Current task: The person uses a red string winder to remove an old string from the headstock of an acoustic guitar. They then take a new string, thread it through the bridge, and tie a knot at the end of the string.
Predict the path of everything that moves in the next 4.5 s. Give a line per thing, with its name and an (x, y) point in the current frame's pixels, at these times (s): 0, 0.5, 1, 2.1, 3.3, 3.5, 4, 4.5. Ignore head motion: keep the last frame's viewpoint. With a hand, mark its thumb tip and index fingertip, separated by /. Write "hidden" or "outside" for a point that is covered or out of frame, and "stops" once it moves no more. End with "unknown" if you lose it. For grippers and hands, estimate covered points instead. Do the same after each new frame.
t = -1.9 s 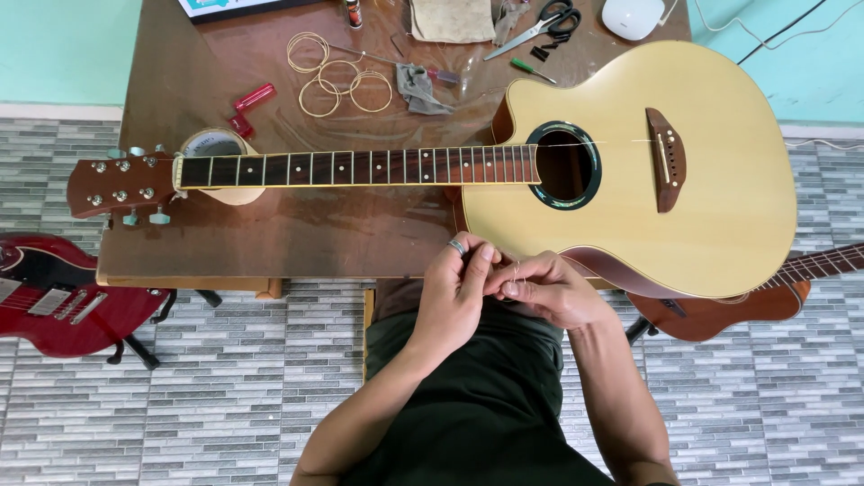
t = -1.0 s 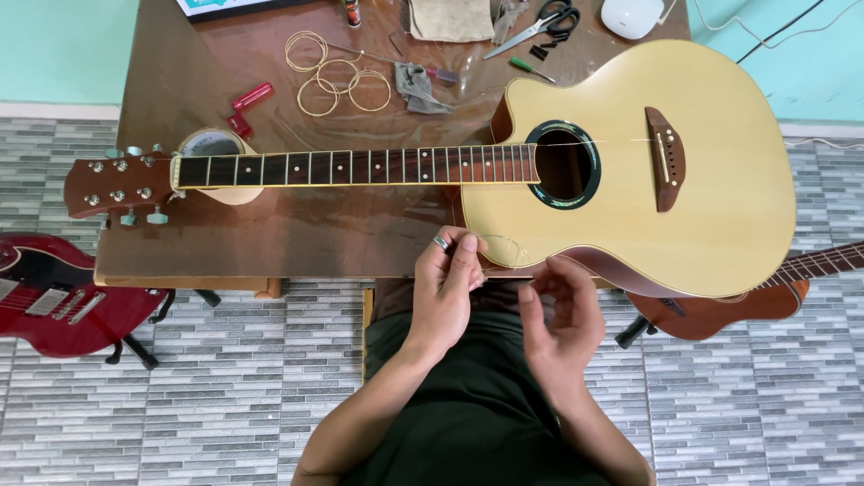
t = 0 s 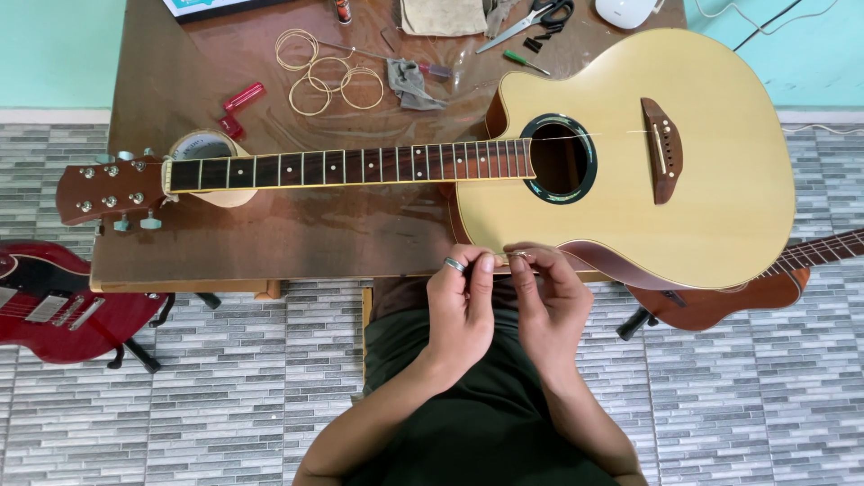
thin metal guitar string: (505, 259) (499, 259) (503, 252) (505, 273) stops
right hand: (514, 257)/(517, 263) (522, 260)/(514, 265) (494, 265)/(535, 245) (530, 284)/(533, 273) (542, 253)/(544, 251) (518, 275)/(516, 269) (532, 255)/(534, 251) (510, 291)/(495, 298)

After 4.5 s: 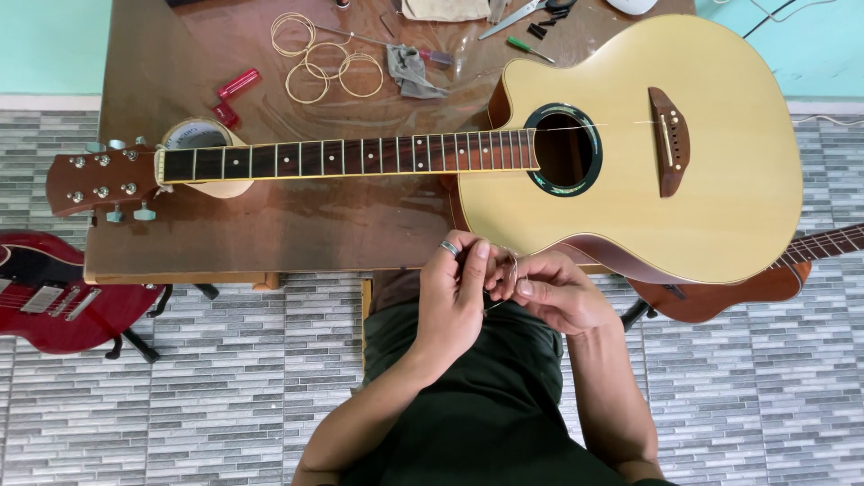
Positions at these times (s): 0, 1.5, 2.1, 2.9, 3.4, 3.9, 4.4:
thin metal guitar string: (509, 270) (499, 267) (494, 255) (496, 266) (498, 261) (499, 253) (488, 254)
left hand: (484, 245)/(497, 261) (473, 235)/(487, 248) (455, 229)/(471, 236) (479, 236)/(495, 248) (459, 227)/(474, 236) (458, 236)/(473, 241) (446, 240)/(464, 241)
right hand: (512, 285)/(496, 292) (499, 288)/(489, 283) (491, 295)/(487, 272) (502, 290)/(496, 289) (489, 282)/(496, 274) (486, 274)/(494, 268) (496, 263)/(510, 249)

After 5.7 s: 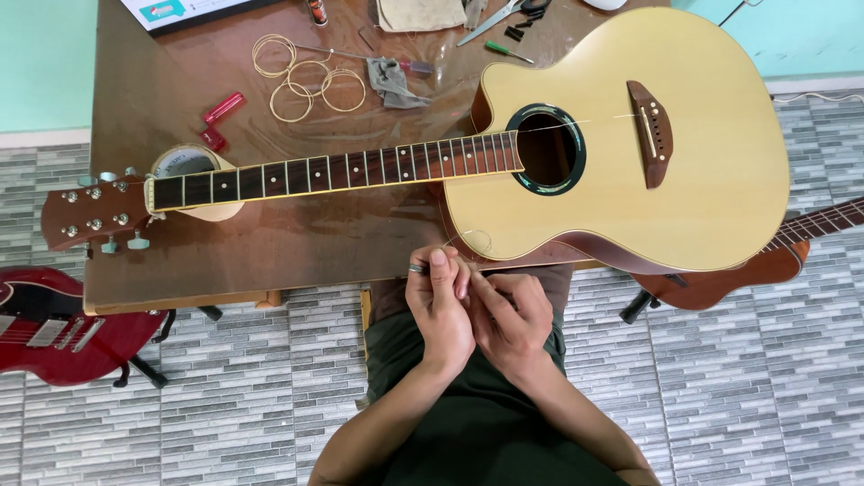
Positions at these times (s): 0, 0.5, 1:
left hand: (438, 255)/(454, 257) (439, 253)/(455, 258) (475, 259)/(473, 242)
right hand: (478, 280)/(472, 279) (484, 276)/(512, 225) (483, 247)/(472, 244)

